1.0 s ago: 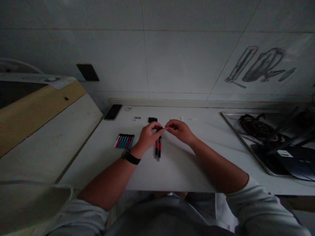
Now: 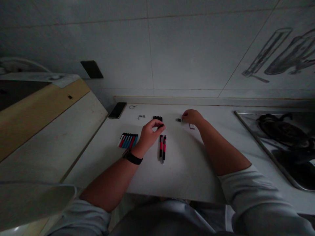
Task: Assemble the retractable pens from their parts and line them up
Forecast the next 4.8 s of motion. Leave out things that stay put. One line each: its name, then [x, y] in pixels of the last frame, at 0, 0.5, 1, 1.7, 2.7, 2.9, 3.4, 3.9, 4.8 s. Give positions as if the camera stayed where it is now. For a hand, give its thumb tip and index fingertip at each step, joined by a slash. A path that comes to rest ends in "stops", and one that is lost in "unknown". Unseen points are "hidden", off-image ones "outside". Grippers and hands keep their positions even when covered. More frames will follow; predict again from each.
black pen grip section: [160, 126] [160, 125] [158, 125] [159, 125] [160, 126] [160, 126] [162, 127] [166, 135] [172, 130]
left hand: [164, 127]/[162, 126] [164, 127]/[162, 125] [162, 125]/[161, 124] [163, 126]/[161, 125] [164, 127]/[162, 125] [164, 127]/[162, 125] [165, 128]/[166, 127] [169, 137]/[172, 131] [165, 129]/[165, 131]
right hand: [184, 118]/[183, 119] [183, 119]/[181, 119] [171, 122]/[170, 121] [208, 102]/[208, 102] [208, 121]/[206, 120] [209, 122]/[207, 120] [184, 116]/[184, 119] [171, 135]/[172, 138] [174, 132]/[175, 132]

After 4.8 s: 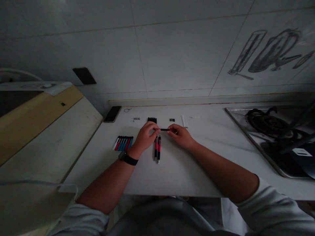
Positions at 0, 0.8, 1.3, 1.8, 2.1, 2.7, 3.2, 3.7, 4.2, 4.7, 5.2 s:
red pen barrel with black clip: [159, 146] [159, 146] [159, 146] [159, 146] [159, 146] [159, 146] [159, 146] [159, 146] [160, 145] [167, 137] [162, 130]
black pen grip section: [165, 130] [165, 131] [168, 126] [167, 128] [166, 129] [166, 132] [163, 125] [157, 121] stops
black pen grip section: [158, 156] [158, 156] [158, 156] [158, 156] [158, 156] [158, 156] [158, 156] [158, 156] [159, 156] [169, 148] [173, 132]
silver pen tip cone: [159, 130] [160, 131] [152, 123] [134, 120] hidden hidden hidden hidden hidden hidden hidden
silver pen tip cone: [158, 162] [158, 162] [158, 162] [158, 162] [158, 162] [158, 162] [158, 162] [158, 162] [158, 162] [170, 153] hidden
left hand: [158, 130]/[158, 131] [160, 131]/[159, 132] [152, 122]/[153, 122] [133, 121]/[135, 121] [134, 121]/[136, 122] [152, 127]/[156, 123] [162, 131]/[165, 123] [157, 125]/[157, 119] [157, 122]/[158, 115] [160, 129]/[163, 123] [159, 133]/[160, 129]
right hand: [167, 132]/[168, 132] [168, 128]/[168, 132] [172, 127]/[172, 125] [170, 129]/[171, 128] [170, 130]/[170, 129] [168, 132]/[168, 129] [170, 129]/[170, 122] [171, 129]/[169, 124] [163, 147]/[159, 147] [166, 145]/[166, 141] [170, 133]/[167, 131]

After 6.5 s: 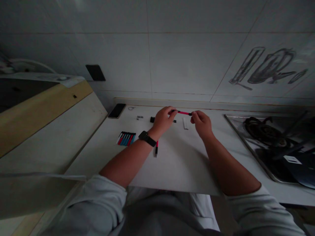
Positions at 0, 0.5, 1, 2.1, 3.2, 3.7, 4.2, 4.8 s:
red pen barrel with black clip: [182, 113] [180, 115] [165, 128] [162, 131] [160, 129] [160, 131] [141, 129] [136, 140]
black pen grip section: [191, 115] [191, 117] [175, 129] [174, 133] [184, 129] [182, 130] stops
left hand: [176, 113]/[177, 113] [176, 114]/[176, 114] [159, 128]/[159, 127] [159, 131]/[159, 131] [156, 130]/[157, 128] [158, 132]/[157, 130] [143, 124]/[142, 121] [144, 135]/[141, 134]
right hand: [193, 113]/[192, 120] [190, 116]/[189, 119] [174, 126]/[174, 132] [172, 133]/[171, 131] [180, 130]/[179, 131] stops

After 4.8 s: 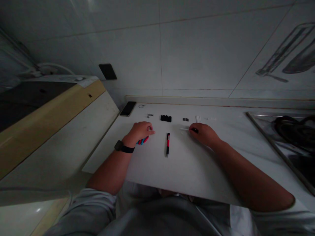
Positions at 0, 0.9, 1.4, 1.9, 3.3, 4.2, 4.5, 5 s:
black pen grip section: [195, 130] [192, 131] [183, 131] [177, 131] [175, 130] [173, 128] [172, 126] hidden
thin white ink refill: [185, 129] [188, 122] [189, 124] [192, 122] [201, 123] hidden hidden hidden
left hand: [154, 133]/[151, 131] [149, 131]/[147, 130] [184, 135]/[181, 130] [179, 133]/[181, 130] [180, 131]/[178, 132] [177, 127]/[176, 127] stops
right hand: [191, 131]/[190, 132] [188, 126]/[190, 127] [186, 127]/[187, 129] [189, 124]/[190, 126] [205, 125]/[202, 123] [185, 119]/[184, 121] [192, 117]/[192, 118] [188, 119]/[191, 120]

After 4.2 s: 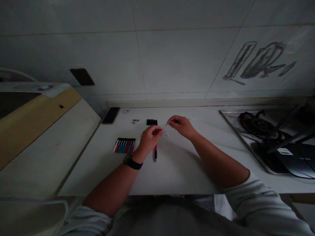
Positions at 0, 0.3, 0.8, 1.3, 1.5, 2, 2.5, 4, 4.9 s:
black pen grip section: [159, 132] [158, 131] hidden hidden hidden hidden hidden [166, 131] [166, 132]
right hand: [169, 122]/[168, 124] [176, 119]/[176, 120] [173, 121]/[175, 121] [170, 130]/[172, 130] [168, 136]/[168, 136] [200, 112]/[198, 112] [199, 120]/[196, 115] [171, 129]/[171, 134] [170, 130]/[171, 137]

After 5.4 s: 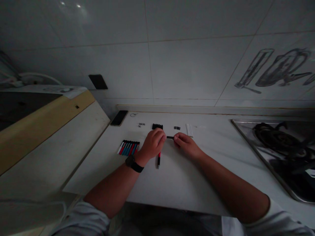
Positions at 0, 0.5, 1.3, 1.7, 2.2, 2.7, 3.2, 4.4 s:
black pen grip section: [171, 138] [170, 137] [182, 129] [177, 134] [175, 136] [175, 135] [174, 136] [166, 131]
silver pen tip cone: [166, 137] [166, 136] [148, 121] [141, 123] hidden hidden hidden hidden
left hand: [165, 136]/[166, 139] [165, 135]/[166, 138] [149, 122]/[150, 122] [140, 124]/[142, 125] [141, 125]/[143, 126] [141, 125]/[144, 125] [140, 126]/[144, 126] [166, 136]/[170, 128]
right hand: [174, 137]/[175, 141] [172, 138]/[173, 139] [184, 132]/[185, 131] [179, 136]/[180, 134] [177, 137]/[177, 136] [177, 136]/[176, 135] [177, 137]/[176, 135] [177, 137]/[178, 127]

